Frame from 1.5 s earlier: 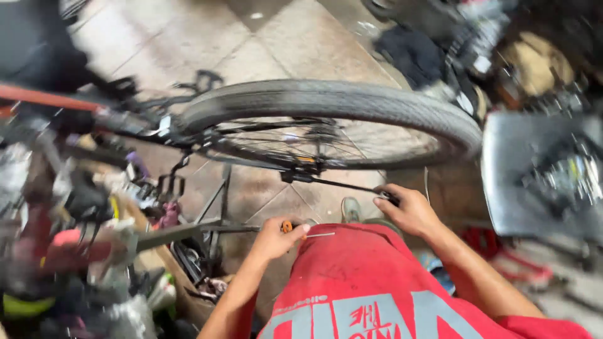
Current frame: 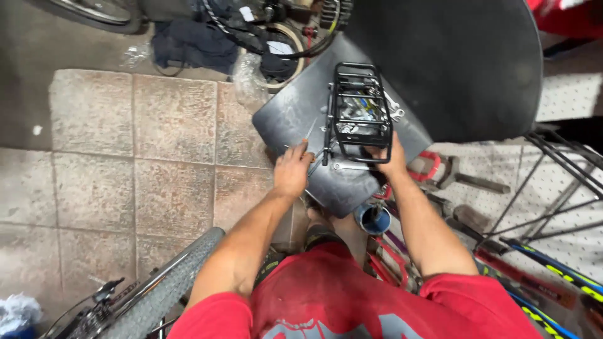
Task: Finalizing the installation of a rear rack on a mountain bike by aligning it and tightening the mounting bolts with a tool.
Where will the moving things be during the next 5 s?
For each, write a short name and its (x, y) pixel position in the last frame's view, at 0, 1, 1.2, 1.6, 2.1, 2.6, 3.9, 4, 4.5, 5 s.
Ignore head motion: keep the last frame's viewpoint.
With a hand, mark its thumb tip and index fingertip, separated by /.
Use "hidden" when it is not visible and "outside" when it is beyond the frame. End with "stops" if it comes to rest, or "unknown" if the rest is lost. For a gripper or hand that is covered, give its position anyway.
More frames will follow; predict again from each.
black metal rear bike rack: (359, 113) outside outside outside outside outside outside outside outside outside
left hand: (304, 172)/(312, 159) outside outside outside outside outside outside outside outside outside
right hand: (364, 143)/(381, 130) (274, 307)/(273, 292) outside outside outside outside outside outside outside outside

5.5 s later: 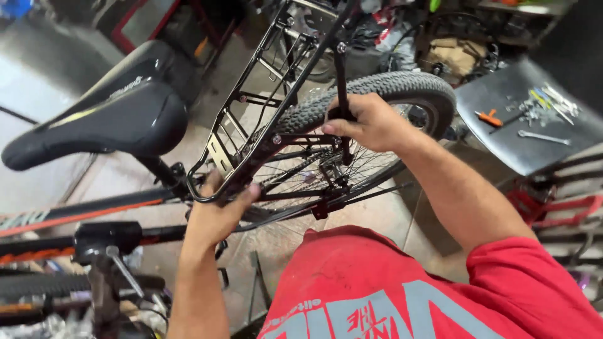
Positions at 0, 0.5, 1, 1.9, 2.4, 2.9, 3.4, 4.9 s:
black metal rear bike rack: (278, 89) (284, 83) (266, 88) (263, 73) (259, 73) (267, 74) (269, 71) (276, 87)
left hand: (257, 197)/(239, 180) (218, 167)/(213, 182) (282, 132)/(263, 120) (273, 117)/(263, 131) (276, 121)/(265, 137) (272, 131)/(260, 140) (280, 128)/(263, 137) (294, 127)/(273, 133)
right hand: (323, 125)/(327, 120) (320, 132)/(320, 126) (315, 155)/(311, 142) (324, 180)/(321, 174) (322, 177)/(321, 170) (325, 175)/(321, 165) (336, 168)/(329, 159) (340, 162)/(336, 162)

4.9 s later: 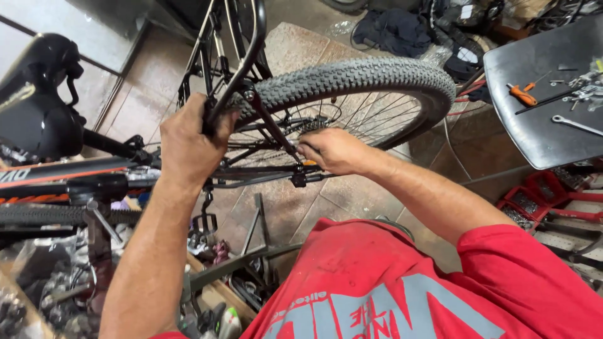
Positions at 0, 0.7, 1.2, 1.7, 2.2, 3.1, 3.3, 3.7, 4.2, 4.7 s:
black metal rear bike rack: (224, 66) (228, 73) (238, 128) (233, 133) (227, 112) (236, 94) (240, 95) (236, 85) (228, 63) (228, 76)
left hand: (240, 115)/(215, 122) (223, 119)/(210, 128) (220, 136)/(219, 119) (223, 143)/(211, 131) (210, 121)/(205, 119) (221, 142)/(213, 116) (220, 139)/(214, 113) (220, 133)/(214, 112) (228, 111)/(212, 109) (207, 109)/(214, 103)
right hand: (299, 150)/(298, 148) (369, 66)/(362, 70) (290, 96)/(302, 92) (291, 90)/(302, 94) (288, 95)/(301, 95) (294, 92)/(303, 87) (300, 92)/(298, 85) (299, 89)/(302, 88) (321, 141)/(333, 143) (303, 151)/(306, 147)

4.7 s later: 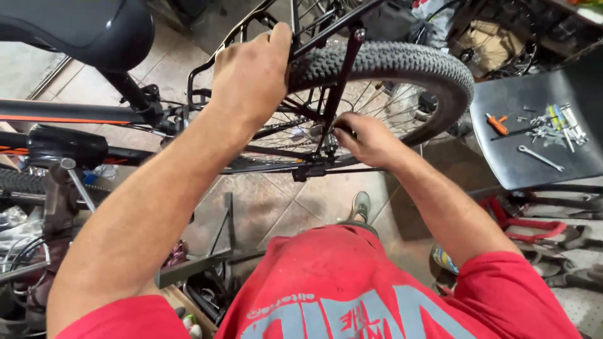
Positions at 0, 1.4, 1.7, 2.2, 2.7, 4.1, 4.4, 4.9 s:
black metal rear bike rack: (287, 33) (292, 48) (300, 46) (332, 44) (322, 47) (321, 49) (327, 45) (319, 48)
left hand: (267, 59)/(279, 54) (275, 82)/(271, 68) (305, 98)/(278, 78) (346, 87)/(320, 54) (361, 97)/(326, 66) (359, 91)/(327, 60) (361, 90)/(327, 59) (364, 93)/(325, 69)
right hand: (336, 132)/(336, 130) (321, 149)/(324, 142) (319, 144)/(323, 141) (333, 138)/(331, 142) (332, 142)/(330, 144) (334, 140)/(342, 150) (338, 137)/(338, 150) (473, 36)/(449, 31)

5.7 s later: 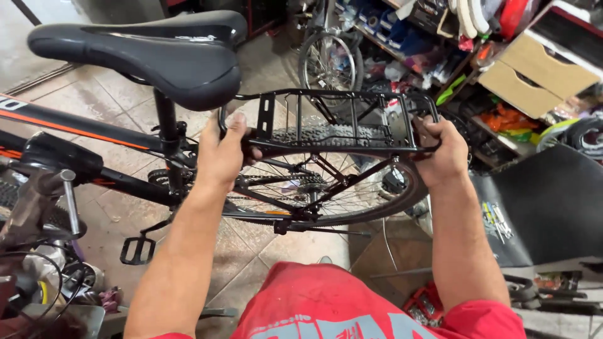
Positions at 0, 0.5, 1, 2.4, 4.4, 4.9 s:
black metal rear bike rack: (330, 122) (345, 131) (344, 129) (361, 131) hidden (324, 130)
left hand: (237, 116)/(232, 106) (266, 126)/(264, 120) (267, 138)/(260, 126) (261, 135)/(261, 122) unknown
right hand: (425, 125)/(426, 128) (443, 125)/(435, 128) (447, 129)/(430, 117) (445, 125)/(421, 111) (406, 224)/(401, 225) (445, 212)/(442, 206)

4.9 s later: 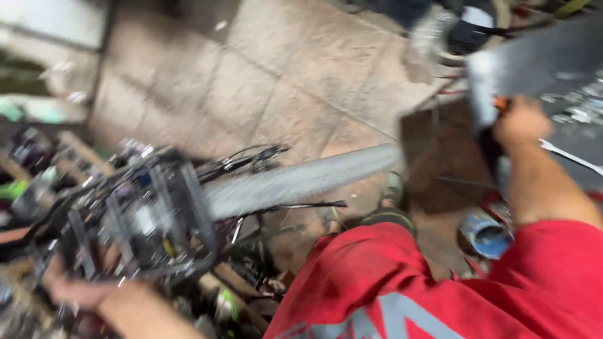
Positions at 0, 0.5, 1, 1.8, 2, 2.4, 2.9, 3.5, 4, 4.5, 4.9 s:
black metal rear bike rack: (132, 226) (176, 194) (179, 186) (175, 189) (177, 188) (177, 188) (175, 185) (180, 187) (177, 190) (188, 185) (190, 186)
orange T-handle hex key: (501, 104) (414, 156) (287, 232) (282, 224) (284, 221) (284, 232) (269, 245) (287, 240) (282, 237) (278, 246) (272, 256)
left hand: (78, 252)/(63, 252) (72, 248)/(96, 245) (71, 251)/(93, 245) (71, 255)/(91, 248) (71, 254)/(92, 247) (72, 254)/(93, 246) (71, 253)/(96, 249) (74, 256)/(93, 251) (70, 255)/(91, 253) (71, 250)/(100, 244) (73, 245)/(103, 237)

